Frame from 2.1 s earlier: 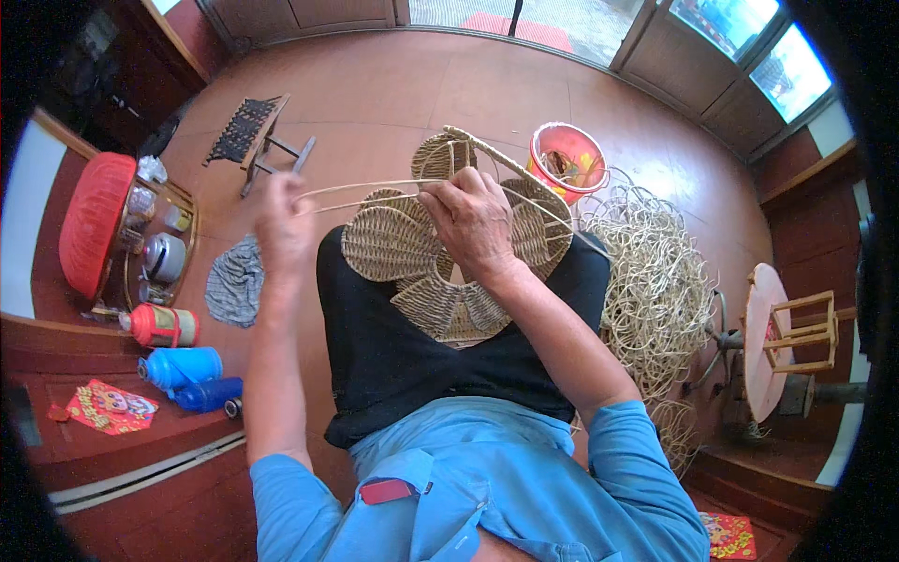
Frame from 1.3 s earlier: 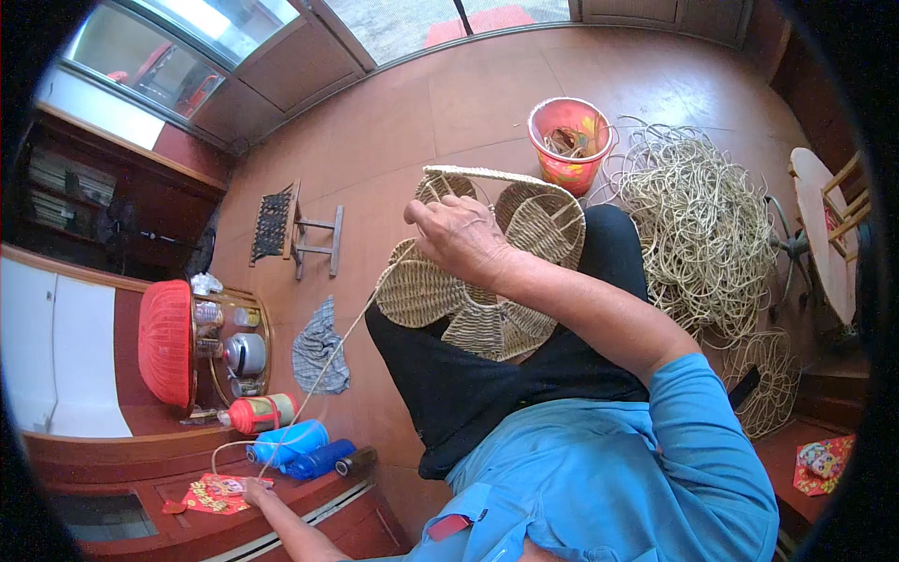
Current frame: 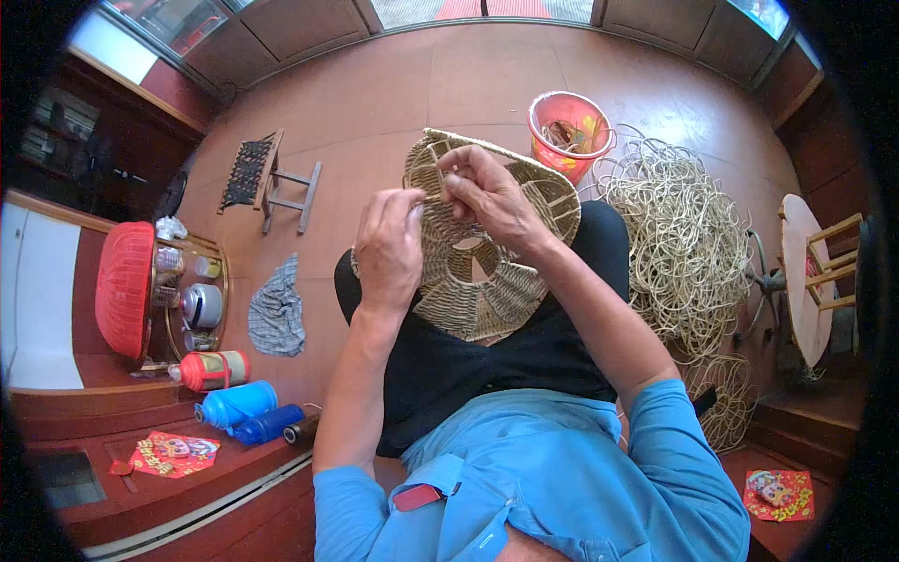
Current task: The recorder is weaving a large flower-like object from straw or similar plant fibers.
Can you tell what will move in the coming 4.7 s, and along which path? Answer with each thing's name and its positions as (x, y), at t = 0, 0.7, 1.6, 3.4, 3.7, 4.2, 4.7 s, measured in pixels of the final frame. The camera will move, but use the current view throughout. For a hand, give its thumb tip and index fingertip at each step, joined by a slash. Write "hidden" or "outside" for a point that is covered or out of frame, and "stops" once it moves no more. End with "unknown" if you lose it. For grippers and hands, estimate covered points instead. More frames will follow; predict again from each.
long straw weaving strand: (433, 198) (455, 168) (525, 154) (470, 170) (447, 162) (456, 159) (454, 166)
left hand: (417, 205)/(416, 193) (453, 184)/(447, 180) (491, 184)/(488, 177) (460, 185)/(445, 180) (430, 175)/(428, 164) (444, 168)/(439, 157) (441, 172)/(429, 159)
right hand: (446, 177)/(438, 167) (473, 169)/(467, 125) (573, 152)/(567, 132) (524, 202)/(514, 175) (467, 210)/(455, 179) (461, 211)/(455, 187) (458, 211)/(456, 187)

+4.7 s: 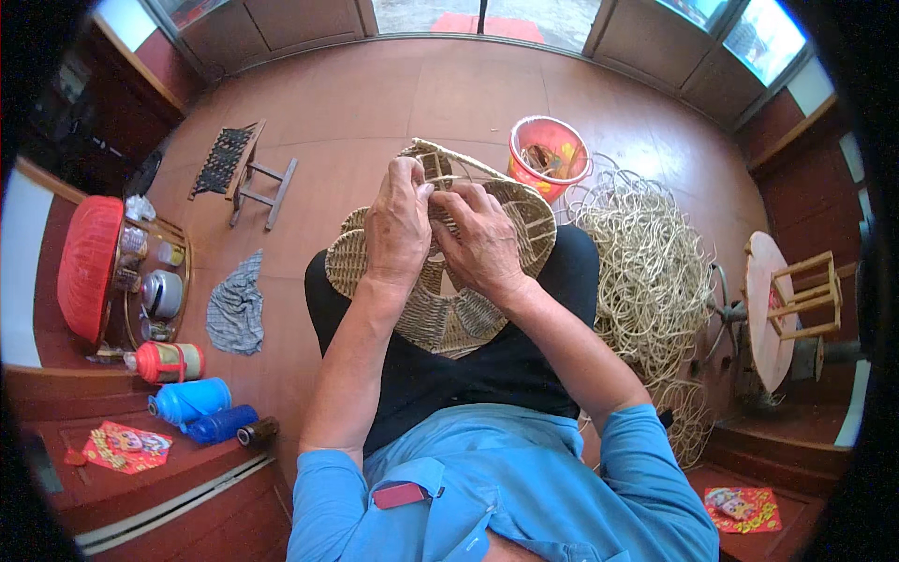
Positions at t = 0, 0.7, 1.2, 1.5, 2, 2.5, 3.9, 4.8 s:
long straw weaving strand: (438, 178) (330, 221) (269, 263) (254, 297) hidden hidden (440, 194) (577, 189)
left hand: (425, 182)/(415, 168) (262, 240)/(256, 227) (155, 324)/(156, 333) (140, 367)/(148, 366) (248, 336)/(260, 340) (319, 245)/(330, 247) (431, 201)/(431, 191) (478, 188)/(467, 180)
right hand: (436, 223)/(438, 199) (399, 207)/(410, 201) (383, 210)/(389, 195) (388, 203)/(391, 188) (383, 208)/(375, 152) (388, 190)/(395, 161) (455, 179)/(458, 131) (688, 201)/(691, 202)

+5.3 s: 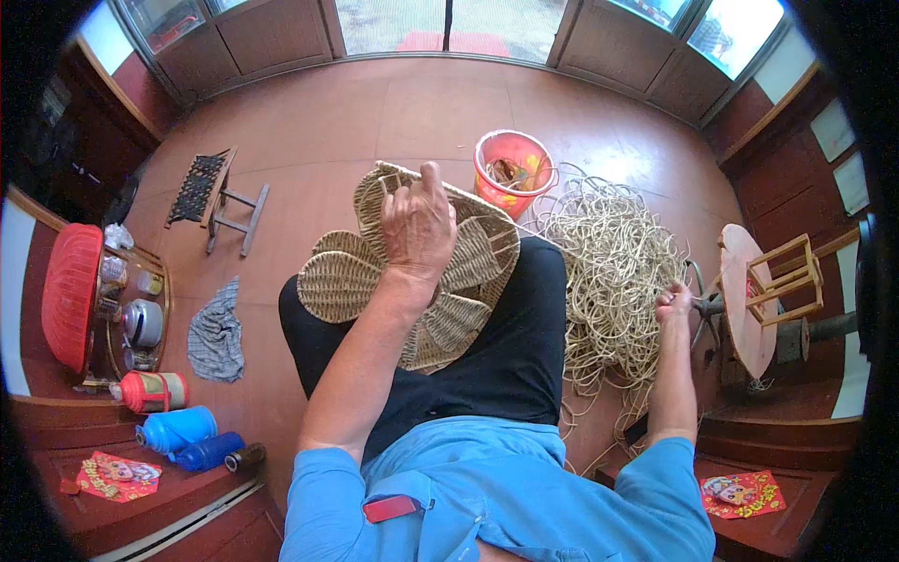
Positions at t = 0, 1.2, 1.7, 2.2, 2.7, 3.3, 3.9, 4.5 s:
long straw weaving strand: (562, 250) (392, 194) (394, 180) (382, 185) (378, 188) (376, 201) (396, 197) (313, 228)
left hand: (442, 201)/(429, 175) (380, 206)/(374, 191) (388, 164)/(389, 153) (385, 197)/(376, 178) (389, 195)/(386, 178) (364, 211)/(356, 210) (373, 208)/(362, 192) (267, 248)/(262, 252)
right hand: (674, 276)/(676, 286) (429, 227)/(418, 202) (393, 257)/(399, 207) (395, 251)/(400, 209) (399, 248)/(401, 210) (398, 245)/(401, 210) (398, 246)/(401, 211) (367, 231)/(367, 218)

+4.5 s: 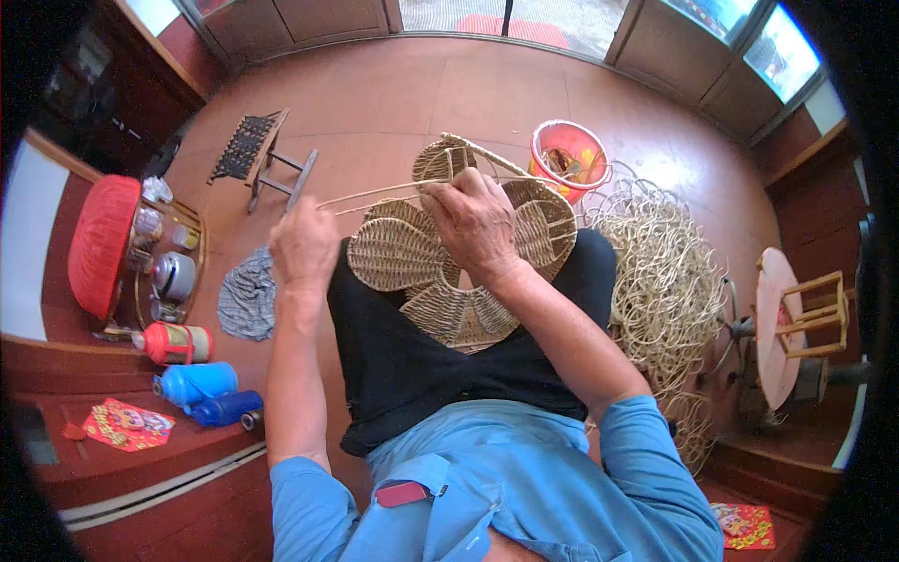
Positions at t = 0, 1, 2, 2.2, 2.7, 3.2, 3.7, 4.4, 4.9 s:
long straw weaving strand: (372, 192) (320, 288) (420, 189) (424, 198) (503, 146) (467, 71) (402, 97) (585, 179) (541, 187)
left hand: (320, 208)/(314, 212) (404, 192)/(411, 181) (418, 192)/(419, 163) (419, 192)/(419, 164) (449, 190)/(452, 182) (463, 188)/(459, 184) (462, 192)/(462, 184) (497, 182)/(489, 181) (495, 180)/(483, 183)
right hand: (429, 202)/(430, 189) (420, 194)/(437, 199) (429, 197)/(440, 192) (442, 211)/(447, 198) (544, 164)/(553, 156) (506, 175)/(495, 127) (478, 181)/(490, 126) (688, 190)/(687, 180) (602, 207)/(598, 195)

